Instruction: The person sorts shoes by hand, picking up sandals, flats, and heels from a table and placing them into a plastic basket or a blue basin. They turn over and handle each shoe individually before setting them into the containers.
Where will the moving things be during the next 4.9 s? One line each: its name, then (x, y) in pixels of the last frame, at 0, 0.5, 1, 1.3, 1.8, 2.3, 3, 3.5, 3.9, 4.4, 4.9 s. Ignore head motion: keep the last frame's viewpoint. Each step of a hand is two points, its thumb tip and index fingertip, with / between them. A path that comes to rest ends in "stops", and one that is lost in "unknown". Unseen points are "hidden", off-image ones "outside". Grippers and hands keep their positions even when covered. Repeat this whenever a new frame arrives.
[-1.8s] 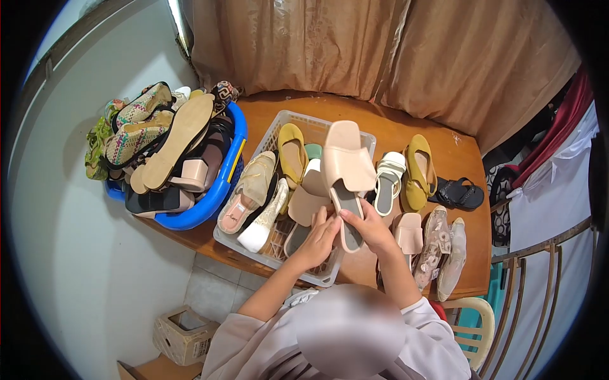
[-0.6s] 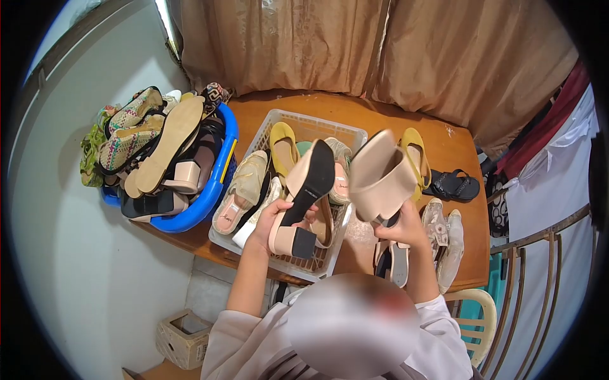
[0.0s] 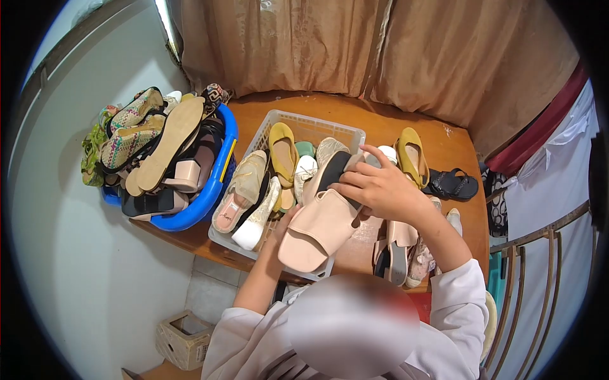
pink block-heel mule: (324, 217) (332, 206) (345, 186) (359, 184) (353, 204) (354, 225) (405, 252) (411, 245) (397, 233) (410, 240) (405, 253)
pink block-heel mule: (322, 182) (314, 186) (316, 191) (325, 187) (325, 192) (325, 213) (393, 232) (431, 237) (417, 229) (431, 236) (425, 243)
white strappy sandals: (386, 155) (386, 155) (386, 155) (386, 155) (386, 155) (386, 155) (386, 155) (386, 155) (404, 166) (389, 166) (384, 152)
left hand: (296, 204)/(324, 208) (300, 215)/(325, 210) (336, 224)/(328, 192) (350, 222)/(332, 191) (319, 213)/(318, 197) (335, 213)/(340, 211) (401, 234)/(387, 215) (379, 220)/(376, 218) (383, 216)/(378, 191) (375, 202)/(390, 186) (390, 185)/(393, 167)
right hand: (363, 207)/(337, 187) (355, 186)/(325, 177) (362, 178)/(358, 147) (361, 188)/(359, 164) (358, 195)/(346, 176) (355, 210)/(351, 196) (401, 237)/(400, 222) (436, 242)/(430, 231) (421, 232)/(414, 224) (434, 239)/(429, 230) (433, 246)/(426, 236)

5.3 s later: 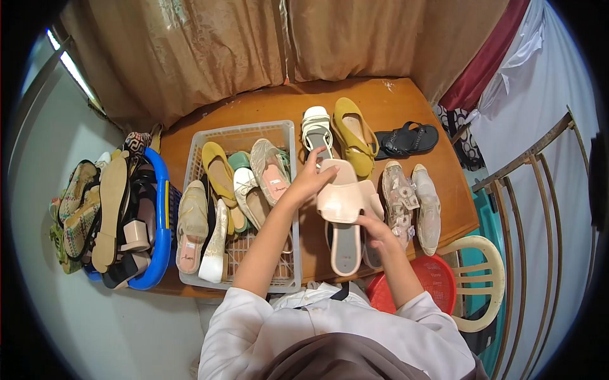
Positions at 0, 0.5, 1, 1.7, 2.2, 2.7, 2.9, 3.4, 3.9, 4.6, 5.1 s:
pink block-heel mule: (342, 214) (322, 218) (319, 221) (324, 222) (317, 212) stops
beige lace flat with pink insole: (270, 171) (270, 171) (270, 171) (270, 171) (254, 176) (183, 187) (191, 194) (211, 191) stops
white ballet flat: (215, 243) (215, 243) (215, 243) (215, 243) (215, 243) (215, 243) (215, 243) (216, 253) (225, 254) (216, 260) (216, 260)
left hand: (337, 166)/(327, 151) (319, 186)/(318, 169) (320, 195)/(314, 179) (314, 200)/(320, 183) (264, 210)/(269, 188) (193, 234)/(188, 216) (201, 244)/(200, 225) (221, 264)/(204, 245) (235, 262)/(216, 244) (118, 234)/(102, 220) (113, 248)/(106, 238)
right hand: (348, 218)/(342, 204) (323, 222)/(325, 213) (321, 227)/(337, 208) (335, 227)/(348, 203) (277, 216)/(284, 186) (279, 214)/(273, 192) stops

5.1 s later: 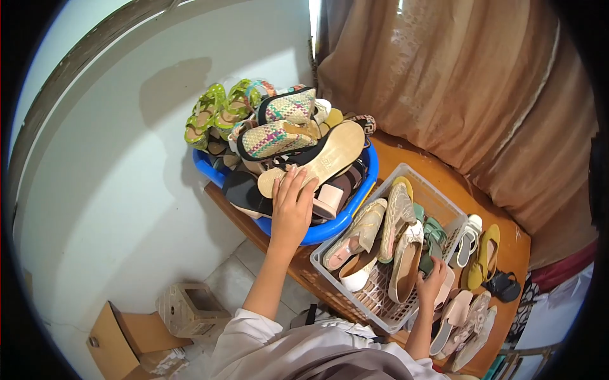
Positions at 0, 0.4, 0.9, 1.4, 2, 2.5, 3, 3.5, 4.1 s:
left hand: (311, 195)/(314, 180) (310, 197)/(314, 180) (207, 174)/(203, 165) (229, 159)/(230, 161) (238, 165)/(237, 154) (207, 159)/(209, 150) (212, 151)/(196, 140) (211, 147)/(193, 132) (209, 142)/(194, 131)
right hand: (423, 274)/(434, 259) (425, 270)/(434, 258) (430, 248)/(437, 237) (226, 165)/(215, 142) (220, 143)/(219, 125) (213, 149)/(208, 144) (214, 161)/(216, 158) (227, 163)/(228, 161) (222, 170)/(222, 157)

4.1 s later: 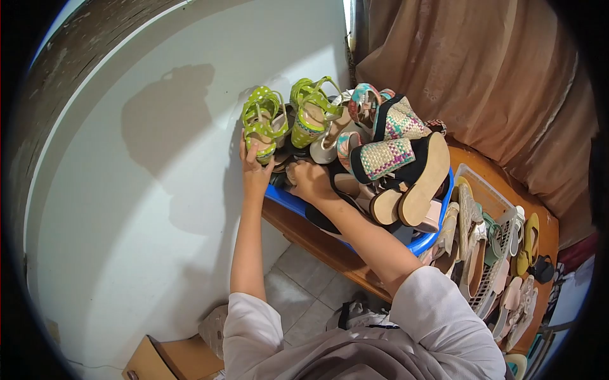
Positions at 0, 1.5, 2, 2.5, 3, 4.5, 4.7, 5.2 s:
gold-embroidered mesh mule: hidden (457, 268) (481, 273) (492, 262) (495, 268) (481, 259) (482, 263) (488, 289)
gold-embroidered mesh mule: (446, 233) (446, 233) (446, 233) (446, 233) (446, 233) (455, 234) (469, 232) (496, 249)
left hand: (271, 157)/(257, 145) (274, 180)/(249, 176) (463, 280)/(482, 263) (479, 270)/(482, 258) (491, 275)/(493, 252) (448, 243)/(450, 227) (460, 246)/(461, 227) (493, 264)/(487, 241)
right hand: (294, 190)/(294, 174) (504, 313)/(501, 291) (499, 284)/(502, 282) (488, 282)/(502, 261) (498, 273)/(500, 266) (487, 266)/(494, 251) (489, 267)/(499, 249) (497, 275)/(504, 259)

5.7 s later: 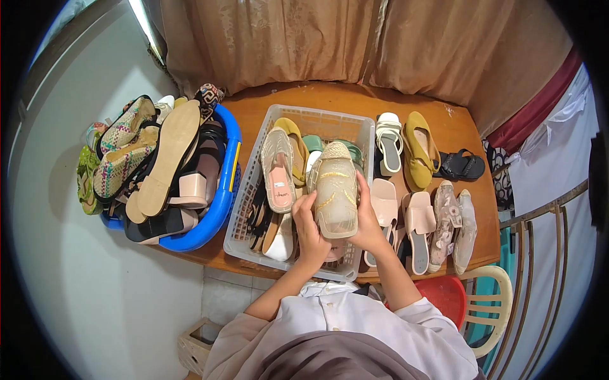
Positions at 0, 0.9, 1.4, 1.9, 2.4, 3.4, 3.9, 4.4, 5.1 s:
gold-embroidered mesh mule: (334, 247) (338, 250) (334, 246) (336, 240) (326, 200) (295, 174) (273, 185) (267, 195) (290, 210)
gold-embroidered mesh mule: (336, 195) (335, 195) (336, 191) (336, 177) (384, 172) (378, 177) (396, 187) (380, 182) (375, 180)
left hand: (335, 216)/(314, 194) (331, 214)/(304, 186) (328, 210)/(306, 181) (331, 207)/(313, 189) (340, 233)/(315, 216) (311, 207)/(287, 181) (252, 216)/(275, 177) (227, 213)/(257, 170) (303, 227)/(309, 197)
right hand: (329, 223)/(358, 171) (348, 203)/(363, 173) (343, 205)/(359, 175) (329, 225)/(345, 195) (361, 210)/(386, 184) (371, 231)/(385, 191) (383, 241)/(392, 199) (372, 198)/(378, 180) (341, 215)/(354, 191)

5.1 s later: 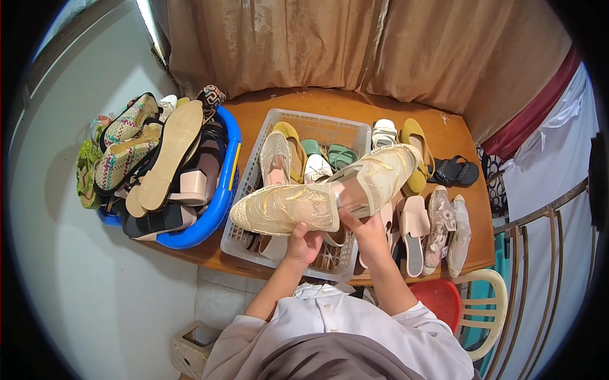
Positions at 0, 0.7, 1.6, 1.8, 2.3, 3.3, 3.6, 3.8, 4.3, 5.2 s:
gold-embroidered mesh mule: (288, 209) (277, 202) (294, 203) (291, 202) (303, 207) (408, 210) (461, 236) (454, 236) (456, 230) (450, 241)
gold-embroidered mesh mule: (371, 180) (358, 198) (361, 199) (361, 196) (376, 213) (453, 194) (477, 198) (459, 204) (457, 202) (453, 206)
left hand: (301, 224)/(306, 197) (260, 224)/(287, 186) (231, 196)/(281, 179) (233, 199)/(283, 177) (244, 197)/(291, 179) (352, 211)/(358, 199) (337, 206)/(343, 202) (337, 205)/(343, 202) (334, 211)/(338, 209) (278, 187)/(271, 195)
right hand: (338, 213)/(350, 191) (410, 189)/(394, 179) (401, 193)/(389, 187) (400, 186)/(390, 180) (432, 186)/(399, 180) (418, 217)/(428, 200) (471, 228)/(469, 213) (463, 223)/(458, 215) (453, 217)/(469, 214) (331, 217)/(332, 198)

